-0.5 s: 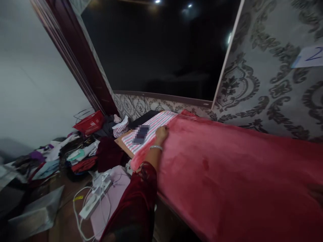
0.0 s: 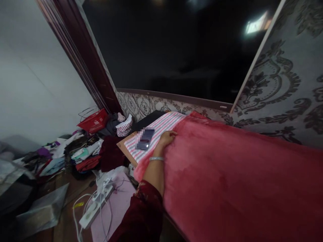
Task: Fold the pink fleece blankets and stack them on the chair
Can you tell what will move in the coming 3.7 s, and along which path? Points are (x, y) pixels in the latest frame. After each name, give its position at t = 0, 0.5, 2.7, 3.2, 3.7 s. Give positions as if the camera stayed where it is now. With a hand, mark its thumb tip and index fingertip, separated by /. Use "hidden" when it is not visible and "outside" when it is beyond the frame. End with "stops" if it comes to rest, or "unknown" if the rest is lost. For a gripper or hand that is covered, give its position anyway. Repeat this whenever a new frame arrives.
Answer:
pink fleece blanket: (247, 185) (309, 228) hidden hidden hidden
left hand: (172, 137)/(178, 134) (171, 125)/(174, 121) (171, 108)/(175, 103) (154, 1)/outside (173, 86)/(180, 79)

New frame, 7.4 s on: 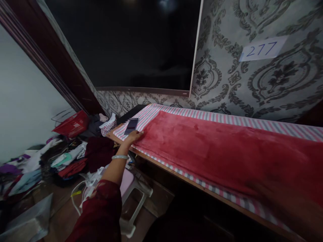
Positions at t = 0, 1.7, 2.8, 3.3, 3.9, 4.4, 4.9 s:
pink fleece blanket: (237, 155) (180, 146) (180, 131) (195, 139) (204, 141) (204, 141) (213, 143)
dark smartphone: (132, 126) (132, 126) (132, 126) (132, 126) (131, 124) (128, 126) (124, 125)
left hand: (143, 132)/(141, 135) (135, 144)/(134, 144) (131, 132)/(130, 128) (137, 130)/(138, 123) (134, 131)/(127, 123) (129, 134)/(122, 127) (155, 136)/(150, 124)

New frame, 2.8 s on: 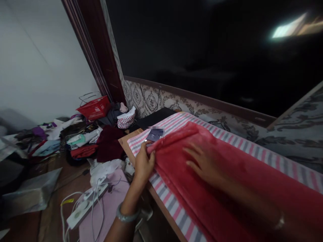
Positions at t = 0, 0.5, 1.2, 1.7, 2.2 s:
pink fleece blanket: (242, 188) (285, 232) (303, 240) (303, 240) outside
dark smartphone: (154, 135) (154, 135) (154, 137) (149, 136) (145, 139)
left hand: (152, 151)/(152, 143) (161, 151)/(165, 140) (156, 148)/(149, 133) (147, 146)/(141, 133) (186, 169)/(184, 147)
right hand: (189, 160)/(184, 150) (203, 213)/(191, 186) (202, 206)/(191, 186) stops

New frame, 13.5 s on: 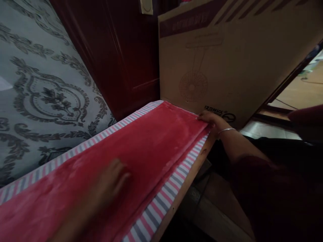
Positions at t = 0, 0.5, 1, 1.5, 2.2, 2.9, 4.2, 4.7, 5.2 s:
pink fleece blanket: (106, 168) (79, 193) (59, 229) (79, 233) (79, 233) (79, 233) (79, 233) (79, 233) (118, 167)
left hand: (124, 171)/(124, 172) (144, 188)/(149, 188) (154, 199)/(158, 191) outside outside unknown
right hand: (195, 120)/(196, 120) (200, 121)/(202, 121) (200, 122)/(198, 124) unknown

